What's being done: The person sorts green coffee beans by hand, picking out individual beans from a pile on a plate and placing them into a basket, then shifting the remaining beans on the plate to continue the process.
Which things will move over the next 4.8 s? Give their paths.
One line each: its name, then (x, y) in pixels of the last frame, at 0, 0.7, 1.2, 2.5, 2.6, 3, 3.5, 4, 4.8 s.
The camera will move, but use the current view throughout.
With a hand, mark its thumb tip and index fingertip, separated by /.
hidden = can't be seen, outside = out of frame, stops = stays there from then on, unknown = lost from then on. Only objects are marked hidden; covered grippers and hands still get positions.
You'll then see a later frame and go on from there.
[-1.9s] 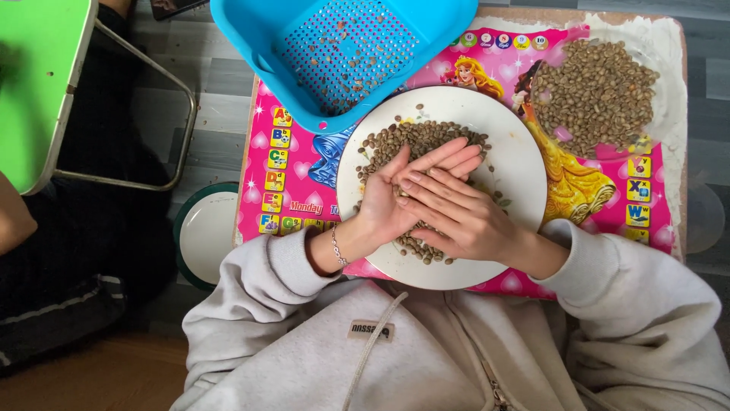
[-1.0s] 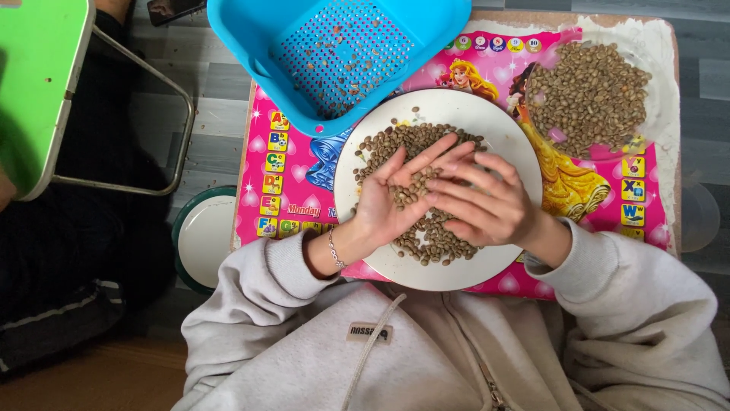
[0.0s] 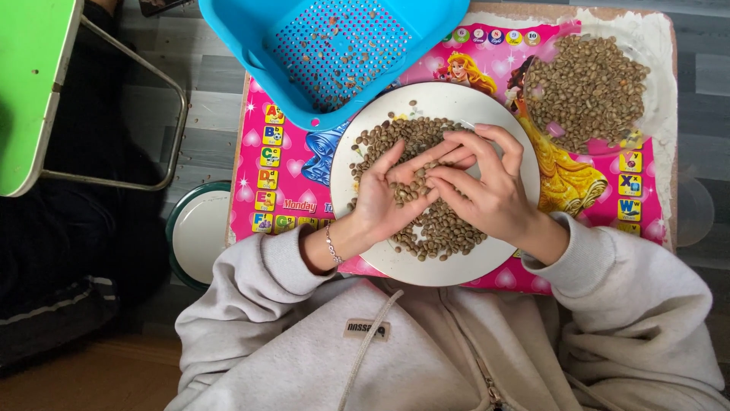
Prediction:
left hand: (396, 143)/(453, 142) (403, 152)/(459, 157) (406, 146)/(449, 143) (443, 140)/(423, 162) (481, 107)/(462, 137) outside/(602, 32) outside/(616, 38) outside/(633, 26) (625, 46)/(648, 24)
right hand: (431, 168)/(433, 165) (430, 180)/(433, 177) (442, 167)/(441, 161) (455, 300)/(414, 284) (456, 304)/(414, 287) (429, 290)/(416, 280) (432, 304)/(423, 292) (424, 297)/(418, 290) (422, 291)/(410, 282)

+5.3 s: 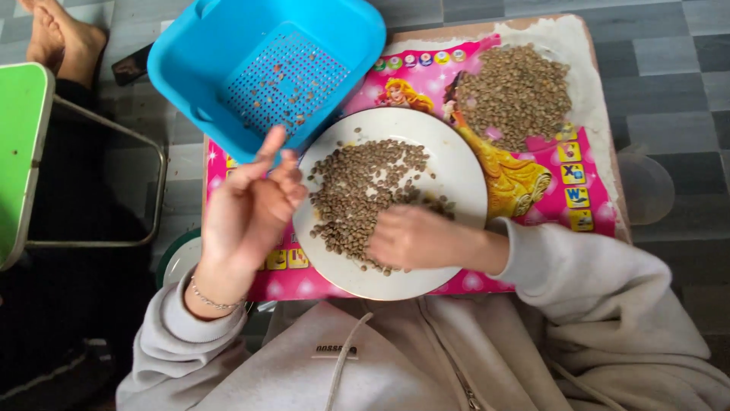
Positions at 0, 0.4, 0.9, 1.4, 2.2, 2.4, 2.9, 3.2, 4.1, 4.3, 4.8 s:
left hand: (264, 162)/(278, 129) (270, 160)/(278, 140) (308, 142)/(321, 126) (325, 159)/(360, 137) (364, 179)/(384, 180) (368, 180)/(385, 181) (368, 184)/(392, 179) (368, 184)/(392, 179) (365, 182)/(390, 177) stops
right hand: (370, 247)/(376, 241) (358, 182)/(370, 168) (340, 243)/(340, 207) (376, 233)/(366, 229) (362, 201)/(357, 205) (371, 193)/(360, 205) (381, 198)/(370, 204) (384, 200)/(376, 204) (378, 201)/(378, 199) (379, 202)/(379, 201) (373, 213)/(374, 213)

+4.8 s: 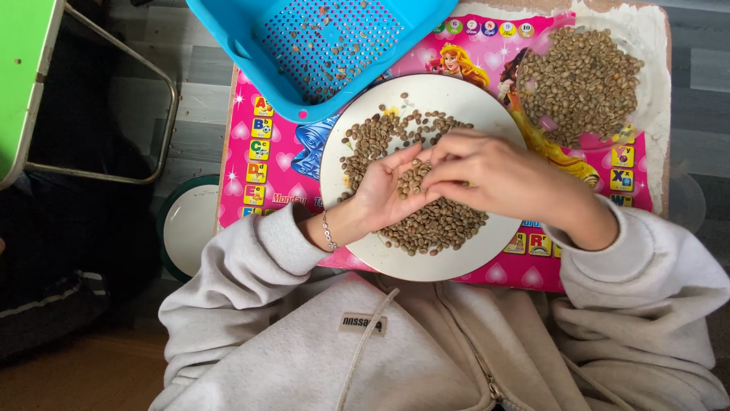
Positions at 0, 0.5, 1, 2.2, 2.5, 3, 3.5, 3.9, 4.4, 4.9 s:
handful of green coffee beans: (412, 178) (407, 179) (412, 176) (397, 163) (394, 163) (399, 167) (408, 183) (398, 190) (404, 186) (406, 184)
single green coffee bean: hidden hidden hidden (385, 71) (357, 35) hidden hidden hidden hidden hidden
left hand: (407, 150)/(438, 147) (411, 148)/(439, 150) (411, 147)/(443, 146) (392, 134)/(437, 119) (389, 134)/(435, 119) (391, 136)/(425, 138) (406, 150)/(426, 154) (405, 149)/(421, 153) (403, 151)/(431, 143) (402, 152)/(437, 145)
right hand: (434, 185)/(432, 185) (425, 184)/(422, 184) (431, 187)/(437, 184) (390, 69)/(389, 66) (365, 37)/(365, 37) (425, 139)/(412, 130) (429, 170)/(419, 163) (404, 185)/(406, 181) (417, 180)/(417, 175) (430, 182)/(431, 178)

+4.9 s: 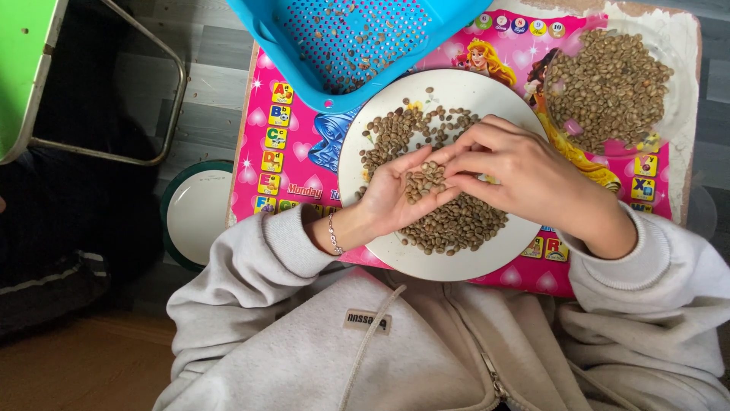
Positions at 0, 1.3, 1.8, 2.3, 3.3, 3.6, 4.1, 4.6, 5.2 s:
handful of green coffee beans: (423, 180) (419, 178) (420, 178) (419, 183) (412, 184) (419, 182) (411, 179) (410, 175) (410, 173)
left hand: (421, 147)/(459, 142) (416, 143)/(454, 143) (420, 144)/(463, 140) (425, 150)/(448, 153) (421, 150)/(447, 150) (418, 141)/(452, 139) (415, 137)/(449, 139) (410, 134)/(451, 129) (408, 127)/(453, 120)
right hand: (452, 180)/(453, 175) (443, 186)/(445, 181) (463, 161)/(462, 152) (445, 171)/(436, 169) (428, 186)/(426, 181) (437, 176)/(437, 168) (428, 179)/(428, 171) (427, 182)/(428, 176) (417, 200)/(420, 192)

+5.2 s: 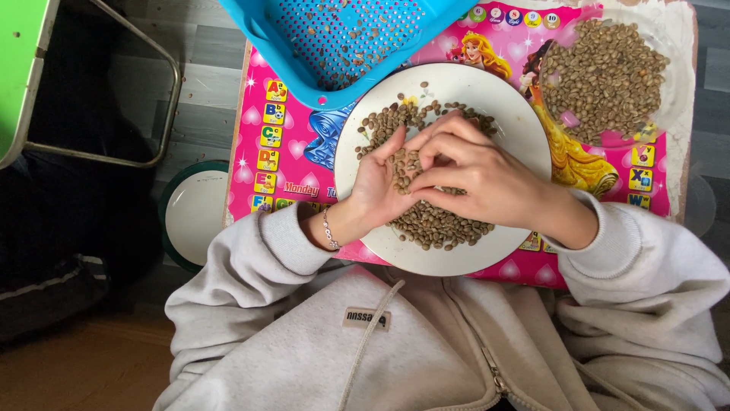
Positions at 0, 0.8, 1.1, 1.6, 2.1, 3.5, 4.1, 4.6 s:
handful of green coffee beans: (405, 169) (412, 167) (415, 166) (418, 171) (408, 162) (393, 179) (391, 177) (388, 175)
left hand: (402, 123)/(448, 114) (401, 125)/(449, 118) (406, 125)/(455, 115) (411, 128)/(459, 130) (402, 123)/(449, 111) (396, 141)/(386, 168) stops
right hand: (412, 196)/(415, 188) (438, 171)/(439, 158) (444, 171)/(445, 163) (463, 152)/(451, 142) (461, 146)/(449, 131) (434, 167)/(408, 174) (431, 168)/(410, 177) (430, 169)/(404, 173)

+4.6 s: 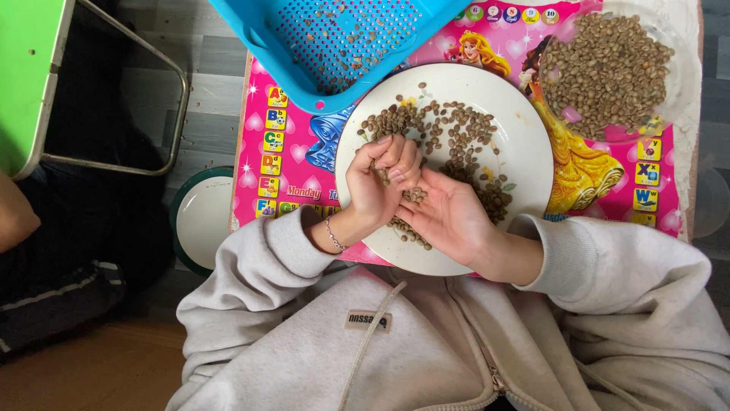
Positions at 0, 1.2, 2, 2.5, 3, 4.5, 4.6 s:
handful of green coffee beans: (383, 174) hidden (386, 163) (404, 171) stops
small portion of green coffee beans: (414, 195) (409, 198) (452, 163) (597, 57) (638, 25) hidden hidden
left hand: (385, 139)/(377, 166) (370, 123)/(360, 153) (401, 129)/(436, 100) (410, 141)/(457, 125) (422, 162)/(452, 119) (423, 150)/(451, 118) (423, 150)/(453, 118)
right hand: (426, 166)/(401, 171) (426, 165)/(394, 167) (495, 123)/(422, 122) (658, 5)/outside outside (602, 54)/(602, 45) (601, 50)/(595, 43)

